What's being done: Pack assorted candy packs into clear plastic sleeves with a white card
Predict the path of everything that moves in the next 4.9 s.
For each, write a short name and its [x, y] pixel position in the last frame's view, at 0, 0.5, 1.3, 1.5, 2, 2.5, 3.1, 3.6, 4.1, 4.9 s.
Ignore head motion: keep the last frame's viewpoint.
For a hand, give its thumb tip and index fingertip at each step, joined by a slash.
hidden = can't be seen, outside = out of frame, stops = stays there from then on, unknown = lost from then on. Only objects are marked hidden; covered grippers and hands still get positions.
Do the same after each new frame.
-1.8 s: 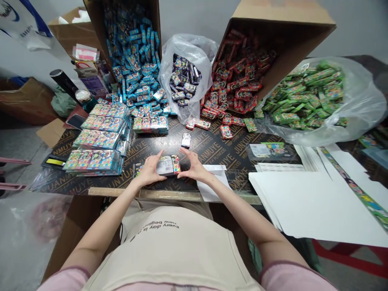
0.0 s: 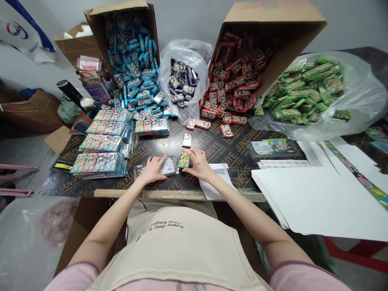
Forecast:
clear plastic sleeve with printed card: [156, 168] [170, 159] [176, 169] [177, 170] [180, 172] [182, 173] [185, 174] [181, 173] [180, 173] [177, 174]
left hand: [169, 177]/[168, 154] [170, 156]/[163, 143] [172, 151]/[170, 149] [175, 152]/[172, 152] [178, 158]/[175, 158] [181, 158]/[176, 159] [180, 162]/[177, 164] [178, 160]/[183, 161] [177, 157]/[181, 157] [173, 159]/[174, 161]
right hand: [182, 169]/[181, 149] [184, 146]/[188, 136] [184, 151]/[187, 142] [184, 150]/[184, 149] [184, 154]/[184, 156] [186, 156]/[186, 158] [190, 158]/[186, 160] [224, 165]/[223, 164] [223, 168]/[220, 170] [172, 157]/[179, 157]

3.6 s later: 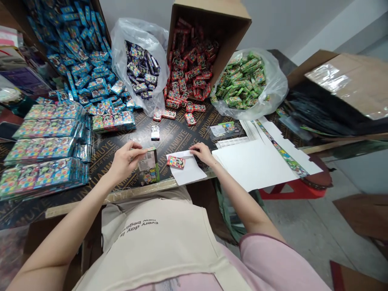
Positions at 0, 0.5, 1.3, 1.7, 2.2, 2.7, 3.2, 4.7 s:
clear plastic sleeve with printed card: [149, 166] [148, 166] [145, 167] [145, 167] [134, 154] [129, 156] stops
white paper sheet: [187, 167] [186, 167] [181, 169] [181, 169] [187, 168] [182, 162] [186, 141] [174, 170]
left hand: [144, 153]/[149, 153] [143, 150]/[147, 150] [139, 153]/[140, 155] [144, 152]/[142, 153] [113, 161]/[119, 159] [162, 159]/[163, 148] [174, 152]/[177, 152] [169, 155]/[164, 158]
right hand: [191, 150]/[189, 150] [190, 153]/[188, 156] [137, 151]/[144, 150] [137, 151]/[141, 143] [181, 153]/[180, 147] [187, 150]/[189, 152] [206, 141]/[200, 132] [174, 155]/[174, 157]

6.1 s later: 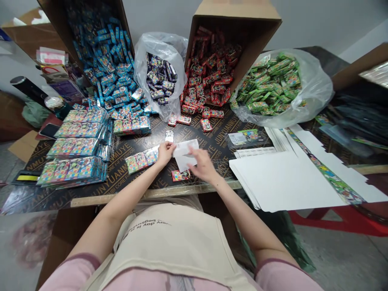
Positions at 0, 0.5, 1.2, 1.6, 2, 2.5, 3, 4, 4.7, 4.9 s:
clear plastic sleeve with printed card: [143, 159] [143, 159] [144, 157] [151, 167] [151, 168] [152, 171] [144, 153] [150, 174] stops
red candy pack with colorful front: [181, 175] [179, 178] [194, 149] stops
left hand: [177, 146]/[173, 147] [175, 144]/[172, 145] [162, 162]/[158, 141] [156, 169]/[158, 144] [146, 151]/[148, 150] [152, 160]/[151, 151] [156, 161]/[154, 151] [151, 163]/[152, 165] [150, 162]/[150, 163] [148, 162]/[148, 164]
right hand: [188, 164]/[186, 146] [181, 182]/[172, 164] [188, 148]/[198, 133] [165, 150]/[169, 135] [161, 146]/[166, 137] [161, 150]/[168, 139] [157, 148]/[164, 130] [163, 161]/[162, 149] [150, 156]/[159, 156] [147, 161]/[156, 159]

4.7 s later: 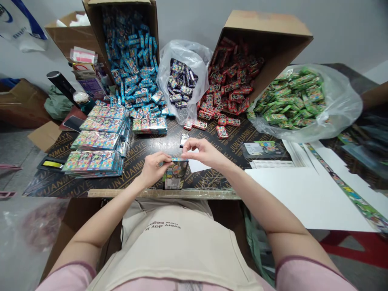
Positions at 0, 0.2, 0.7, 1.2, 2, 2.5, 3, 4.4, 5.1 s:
clear plastic sleeve with printed card: [175, 173] [175, 173] [174, 173] [172, 163] [147, 121] stops
clear plastic sleeve with printed card: [263, 148] [263, 148] [263, 148] [263, 148] [263, 148] [264, 147] [181, 143] [168, 172] [166, 167]
left hand: [173, 162]/[173, 163] [171, 161]/[171, 163] [177, 161]/[171, 164] [174, 158]/[172, 154] [164, 128]/[161, 118] [171, 151]/[170, 140] [172, 138]/[187, 142] [172, 170]/[178, 168] [166, 162]/[169, 165]
right hand: [179, 155]/[185, 157] [174, 160]/[180, 159] [173, 158]/[178, 157] [205, 145]/[205, 137] [262, 173]/[277, 171] [247, 154]/[247, 152] [203, 170]/[193, 166] [177, 163]/[173, 144] [176, 154]/[175, 140]

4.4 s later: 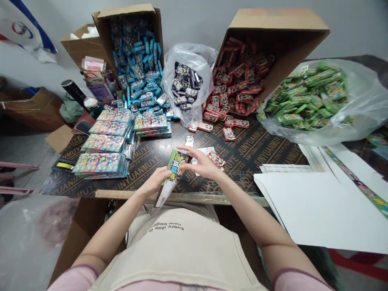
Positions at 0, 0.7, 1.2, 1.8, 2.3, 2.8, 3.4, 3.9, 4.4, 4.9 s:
clear plastic sleeve with printed card: [172, 175] [170, 170] [166, 162] [173, 169] [179, 172] [179, 174] [177, 172] [162, 169] [165, 169] [165, 172]
left hand: [175, 174]/[181, 171] [169, 165]/[172, 168] [161, 159]/[158, 170] [171, 172]/[172, 165] [174, 158]/[176, 154] [178, 161]/[177, 158] [172, 158]/[175, 159] [144, 159]/[144, 156] [173, 167]/[172, 149] [170, 142]/[167, 133]
right hand: [180, 167]/[176, 148] [178, 157]/[178, 143] [168, 172]/[169, 165] [175, 163]/[178, 156] [187, 154]/[185, 154] [185, 160]/[185, 159] [185, 158]/[181, 154] [166, 112]/[163, 108] [174, 119]/[171, 109] [187, 128]/[180, 121]

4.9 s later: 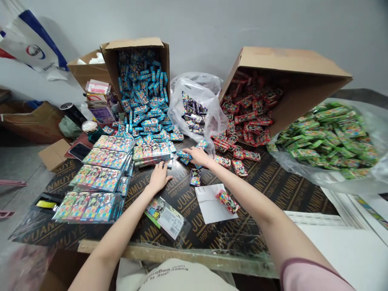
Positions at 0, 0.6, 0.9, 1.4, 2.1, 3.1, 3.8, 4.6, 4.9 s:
clear plastic sleeve with printed card: [167, 218] [167, 218] [167, 218] [167, 218] [162, 219] [164, 220] [166, 222] [154, 227] [156, 229]
purple and white candy pack: [195, 176] [195, 176] [195, 176] [195, 176] [195, 176] [195, 176] [195, 176] [174, 197] [179, 211]
blue candy pack: [184, 157] [180, 180] [173, 190] [180, 218] [192, 223] [193, 226] [189, 226] hidden hidden
blue candy pack with white back: hidden [183, 170] [179, 178] stops
left hand: [171, 176]/[169, 164] [170, 179]/[169, 172] [170, 194]/[165, 182] [176, 216]/[174, 203] [174, 242]/[180, 211] [174, 237]/[175, 203] [175, 239]/[176, 208] [175, 211]/[176, 207] [181, 217]/[175, 206]
right hand: [191, 159]/[183, 150] [188, 179]/[175, 176] [184, 207]/[182, 183] [185, 240]/[182, 217] [190, 236]/[191, 208] [191, 242]/[191, 214] [186, 245]/[187, 208] [177, 228]/[185, 187] [182, 236]/[183, 204]

